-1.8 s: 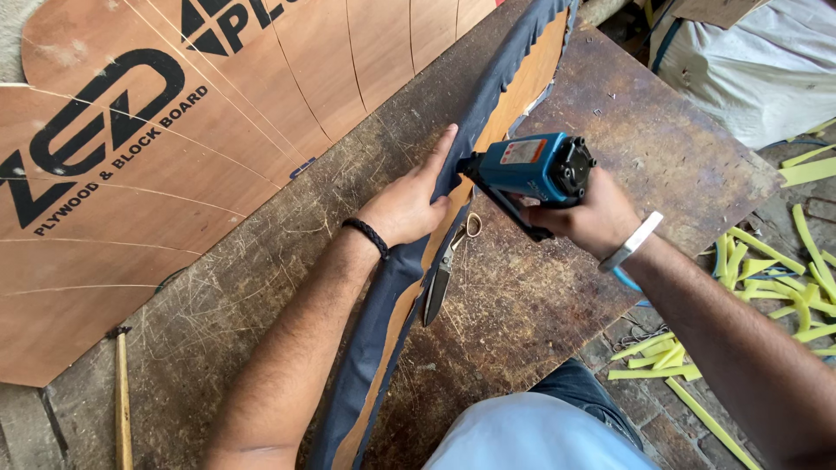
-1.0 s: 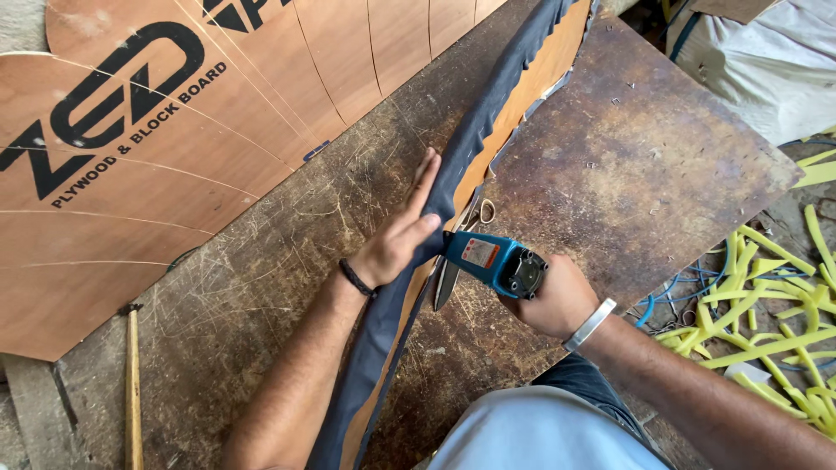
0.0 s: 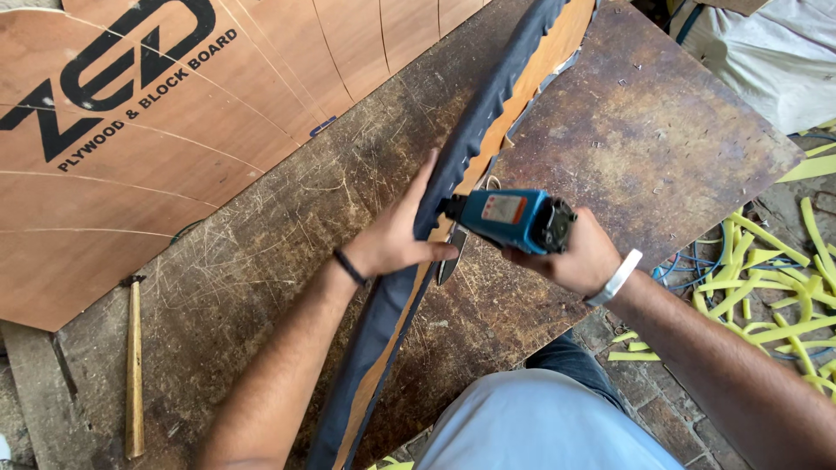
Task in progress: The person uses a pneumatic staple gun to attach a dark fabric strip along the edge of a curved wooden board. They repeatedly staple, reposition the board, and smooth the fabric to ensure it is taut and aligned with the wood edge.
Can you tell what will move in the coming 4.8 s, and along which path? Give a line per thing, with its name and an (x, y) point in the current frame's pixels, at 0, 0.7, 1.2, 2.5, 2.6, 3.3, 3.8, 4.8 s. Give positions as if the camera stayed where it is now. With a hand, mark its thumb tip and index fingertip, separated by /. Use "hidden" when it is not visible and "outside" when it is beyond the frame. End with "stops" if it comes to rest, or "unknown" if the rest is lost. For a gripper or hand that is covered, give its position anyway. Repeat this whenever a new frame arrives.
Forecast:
blue pneumatic staple gun: (512, 219) (488, 265) (559, 228) (566, 249) (566, 249) (570, 208) (577, 153) (620, 109)
curved wooden board with dark fabric edging: (447, 196) (433, 217) (441, 185) (489, 156) (483, 149) (492, 153) (489, 162) (510, 154)
left hand: (462, 251)/(431, 144) (423, 234)/(411, 172) (428, 201)/(416, 137) (473, 184)/(468, 115) (473, 184)/(470, 113) (477, 189)/(466, 108) (478, 190)/(477, 112) (481, 238)/(477, 149)
right hand: (506, 256)/(508, 230) (487, 298)/(489, 277) (546, 244)/(553, 206) (494, 173)/(474, 180) (491, 171)/(471, 178) (558, 242)/(564, 220) (561, 196)/(568, 174) (597, 150)/(602, 128)

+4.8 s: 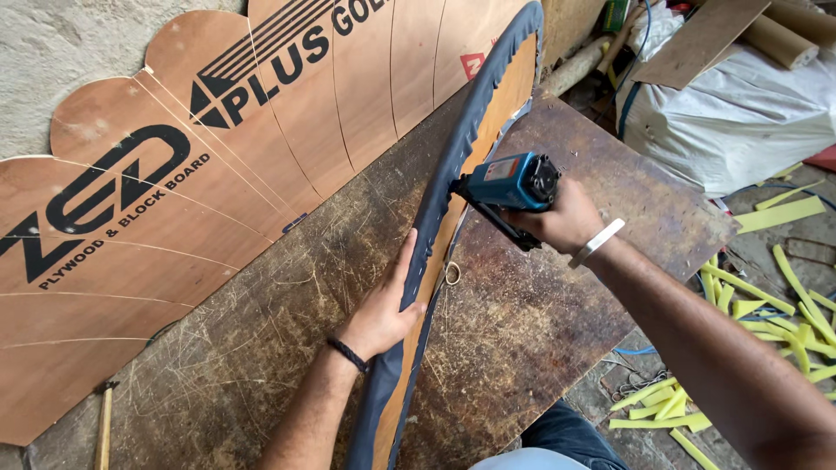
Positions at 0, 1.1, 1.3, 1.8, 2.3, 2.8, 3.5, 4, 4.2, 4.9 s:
blue pneumatic staple gun: (509, 187) (536, 172) (543, 201) (555, 284) (526, 262) (526, 262) (526, 262) (526, 254) (488, 262) (439, 274)
curved wooden board with dark fabric edging: (438, 228) (466, 222) (462, 210) (462, 174) (432, 245) (396, 268) (419, 238) (425, 229) (415, 224) (413, 231)
left hand: (425, 304)/(408, 228) (429, 333)/(411, 262) (426, 331)/(401, 263) (414, 317)/(396, 250) (441, 269)/(425, 217) (379, 317)/(390, 266) (430, 302)/(413, 241) (410, 293)/(390, 237) (409, 289)/(389, 235) (421, 292)/(392, 233)
right hand: (511, 217)/(514, 198) (535, 202)/(536, 193) (545, 226)/(548, 219) (551, 313)/(547, 273) (461, 285)/(454, 307) (442, 293)/(425, 303) (481, 279)/(498, 277) (540, 277)/(547, 252) (510, 294)/(520, 284) (477, 302)/(490, 287)

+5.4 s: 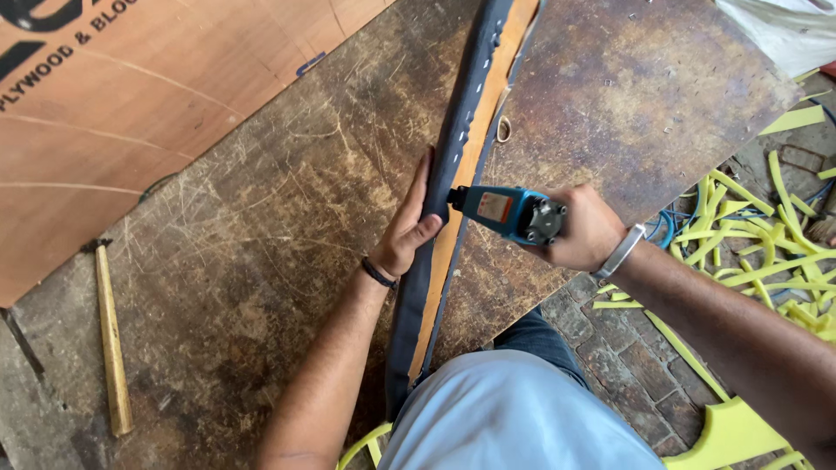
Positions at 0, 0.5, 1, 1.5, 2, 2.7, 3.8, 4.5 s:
blue pneumatic staple gun: (512, 214) (510, 213) (512, 200) (492, 221) (543, 202) (564, 232) (480, 225) (487, 237)
curved wooden board with dark fabric edging: (473, 111) (453, 119) (464, 122) (455, 137) (411, 142) (386, 147) (386, 147) (408, 141)
left hand: (439, 224)/(426, 150) (447, 214)/(424, 157) (452, 216)/(427, 154) (451, 227)/(423, 158) (409, 231)/(374, 192) (527, 288)/(516, 237) (460, 263)/(478, 257) (377, 269)/(376, 281)
right hand: (526, 246)/(524, 217) (531, 244)/(548, 232) (527, 230)/(539, 213) (514, 251)/(508, 219) (535, 233)/(521, 204) (577, 243)/(550, 229) (504, 231)/(477, 230) (499, 265)/(518, 256)

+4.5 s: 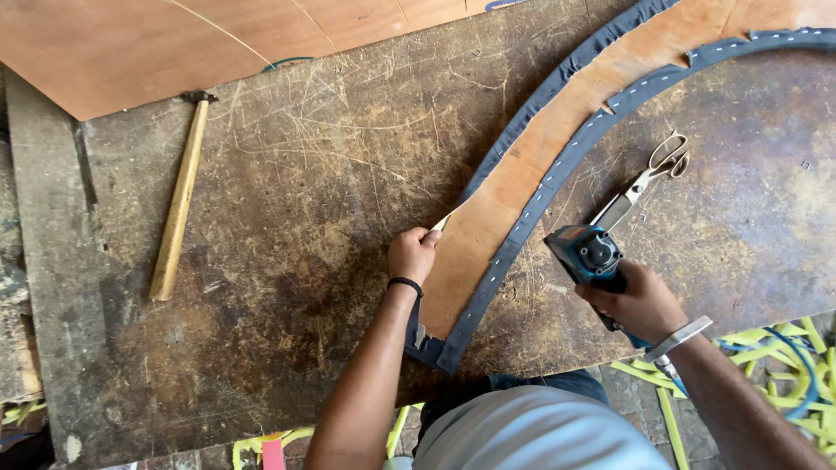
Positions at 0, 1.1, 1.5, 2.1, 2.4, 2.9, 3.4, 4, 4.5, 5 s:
blue pneumatic staple gun: (590, 264) (584, 292) (581, 303) (581, 303) (581, 303) (581, 303) (613, 301) (590, 209) (543, 186) (524, 212)
curved wooden board with dark fabric edging: (555, 131) (545, 155) (554, 142) (575, 163) (573, 138) (577, 144) (573, 166) (583, 144) (593, 124) (578, 143)
left hand: (443, 233)/(434, 243) (426, 270)/(427, 284) (428, 273)/(428, 284) (484, 229)/(502, 229) (462, 207)/(501, 202) (505, 234)/(508, 189) (508, 235)/(508, 188) (513, 228)/(507, 183) (514, 225)/(509, 180) (514, 248)/(500, 189)
right hand: (581, 294)/(600, 295) (595, 298)/(591, 274) (469, 238)/(468, 227) (456, 236)/(457, 228) (495, 229)/(474, 178) (518, 247)/(483, 185) (611, 338)/(630, 289) (599, 247)/(627, 247) (562, 218)/(582, 218) (545, 243)/(564, 240)

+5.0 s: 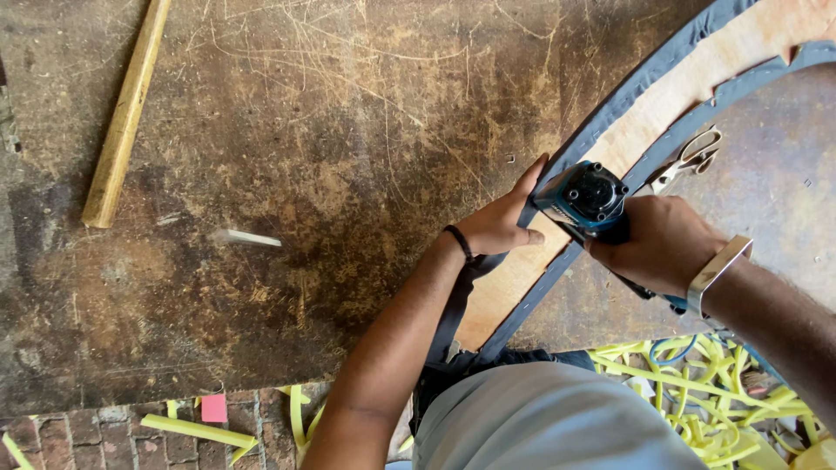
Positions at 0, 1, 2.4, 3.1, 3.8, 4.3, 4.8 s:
blue pneumatic staple gun: (588, 206) (553, 211) (723, 335) (671, 352) (740, 406) (693, 368) (685, 328)
curved wooden board with dark fabric edging: (640, 124) (605, 136) (521, 76) stops
long strip of staples: (253, 238) (253, 238) (253, 238) (253, 238) (253, 238) (340, 241) (406, 244)
left hand: (542, 237)/(535, 163) (502, 244)/(499, 189) (633, 346)/(653, 275) (664, 354)/(657, 329) (692, 387)/(674, 355) (440, 256)/(430, 239) (425, 272)/(412, 243)
right hand: (597, 244)/(616, 242) (560, 250)/(579, 245) (690, 347)/(663, 301) (679, 365)/(657, 376) (698, 404)/(700, 386) (683, 374)/(678, 349) (673, 337)/(656, 314)

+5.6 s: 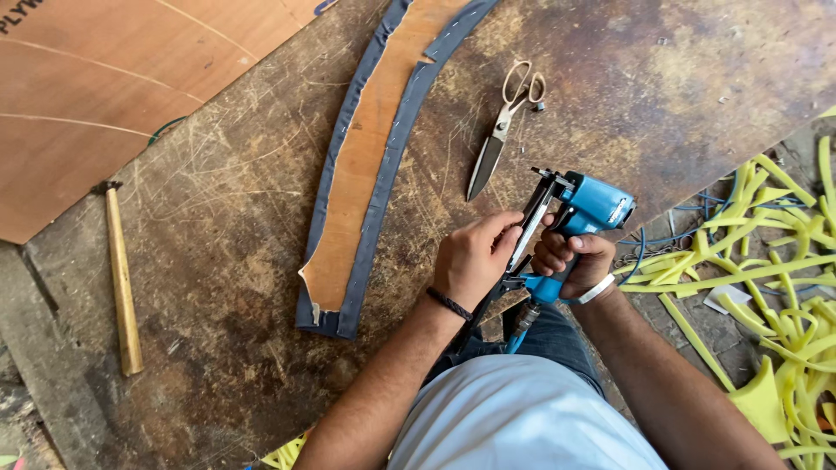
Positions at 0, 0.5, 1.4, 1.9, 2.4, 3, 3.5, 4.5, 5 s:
blue pneumatic staple gun: (572, 228) (580, 237) (606, 193) (704, 195) (676, 182) (582, 159) (443, 218) (371, 195) (351, 206)
curved wooden board with dark fabric edging: (379, 104) (379, 104) (379, 104) (379, 104) (379, 104) (402, 110) (444, 113) (416, 100) (414, 91)
brass-handled scissors: (504, 127) (504, 127) (504, 127) (504, 127) (507, 128) (504, 77) stops
long strip of staples: (525, 240) (545, 237) hidden hidden hidden hidden hidden hidden hidden
small piece of staple strip: (537, 107) (537, 107) (537, 107) (587, 105) outside hidden hidden hidden hidden
left hand: (519, 228)/(518, 213) (521, 228)/(528, 219) (532, 193)/(559, 226) (580, 163)/(591, 144) (495, 196)/(469, 168) (358, 258)/(334, 256) (388, 252)/(415, 237) (395, 252)/(386, 207) (398, 240)/(382, 198)
right hand: (578, 240)/(549, 220) (591, 248)/(561, 228) (612, 211)/(579, 190) (701, 209)/(669, 187) (676, 203)/(647, 182) (569, 182)/(564, 174) (449, 248)/(474, 234) (386, 218)/(405, 216) (372, 228)/(390, 222)

